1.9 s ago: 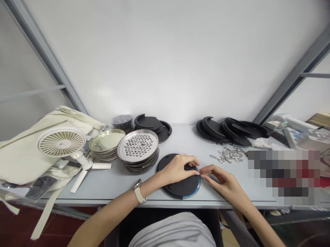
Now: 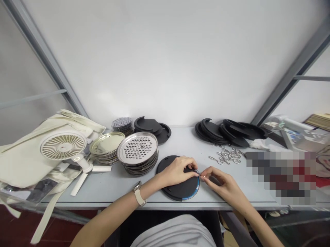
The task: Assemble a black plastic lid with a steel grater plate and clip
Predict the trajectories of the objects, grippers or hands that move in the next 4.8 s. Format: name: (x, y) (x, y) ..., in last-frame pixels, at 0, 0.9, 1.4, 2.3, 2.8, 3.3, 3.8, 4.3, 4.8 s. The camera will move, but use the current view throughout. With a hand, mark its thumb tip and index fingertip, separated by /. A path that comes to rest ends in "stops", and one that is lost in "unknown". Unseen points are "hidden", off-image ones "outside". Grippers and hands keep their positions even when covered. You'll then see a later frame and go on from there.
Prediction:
left hand: (199, 176)/(199, 171) (194, 167)/(199, 170) (192, 166)/(197, 169) (198, 171)/(202, 169) (197, 167)/(196, 172) (195, 166)/(194, 170) (189, 165)/(194, 171) (192, 168)/(195, 170) (189, 164)/(193, 165)
right hand: (202, 176)/(202, 179) (202, 175)/(201, 176) (201, 175)/(201, 177) (203, 176)/(199, 176) (202, 176)/(201, 178) (203, 176)/(203, 179) (202, 175)/(199, 171) (201, 175)/(199, 174) (199, 171)/(198, 171)

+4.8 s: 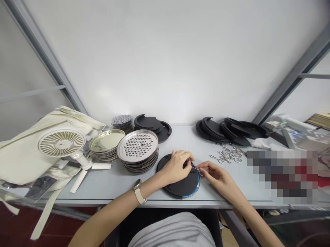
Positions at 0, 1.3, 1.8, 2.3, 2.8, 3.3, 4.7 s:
left hand: (189, 162)/(194, 163) (195, 163)/(198, 167) (198, 169)/(199, 171) (197, 166)/(197, 169) (193, 164)/(197, 166) (199, 173)/(199, 168) (200, 173)/(199, 168)
right hand: (200, 169)/(198, 170) (199, 170)/(203, 178) (198, 172)/(202, 178) (199, 171)/(201, 175) (200, 171)/(196, 168) (201, 171)/(198, 167) (201, 173)/(200, 166)

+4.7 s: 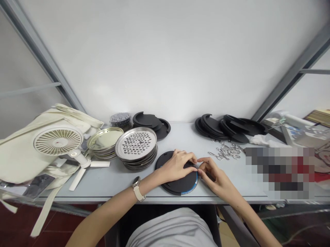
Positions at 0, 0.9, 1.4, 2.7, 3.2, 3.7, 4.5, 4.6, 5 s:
left hand: (198, 170)/(198, 165) (194, 162)/(197, 165) (197, 164)/(197, 167) (196, 169)/(196, 164) (196, 169)/(197, 166) (196, 169)/(197, 165) (197, 167)/(197, 167) (195, 163)/(197, 162) (185, 157)/(191, 157)
right hand: (200, 170)/(198, 163) (199, 169)/(199, 170) (199, 168)/(199, 167) (199, 167)/(197, 165) (199, 169)/(197, 164) (199, 169)/(198, 163) (198, 169)/(197, 166) (199, 168)/(197, 164) (194, 164)/(188, 160)

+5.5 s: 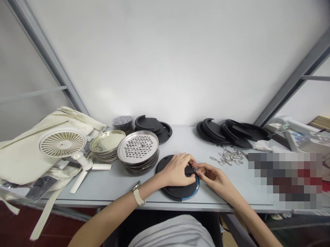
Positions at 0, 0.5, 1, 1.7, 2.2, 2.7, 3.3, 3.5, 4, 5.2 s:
small metal clip: (194, 168) (194, 168) (194, 169) (201, 171) (198, 169) (195, 168) stops
left hand: (194, 175)/(196, 166) (195, 175)/(198, 166) (196, 175)/(198, 168) (195, 173)/(198, 167) (195, 168)/(197, 166) (193, 166)/(194, 166) (198, 173)/(196, 168) stops
right hand: (197, 171)/(192, 167) (197, 171)/(198, 173) (198, 171)/(197, 173) (200, 171)/(198, 174) (201, 171)/(196, 168) (200, 170)/(197, 169) (199, 172)/(200, 177) (200, 171)/(200, 177) (199, 171)/(200, 177) (199, 172)/(202, 180)

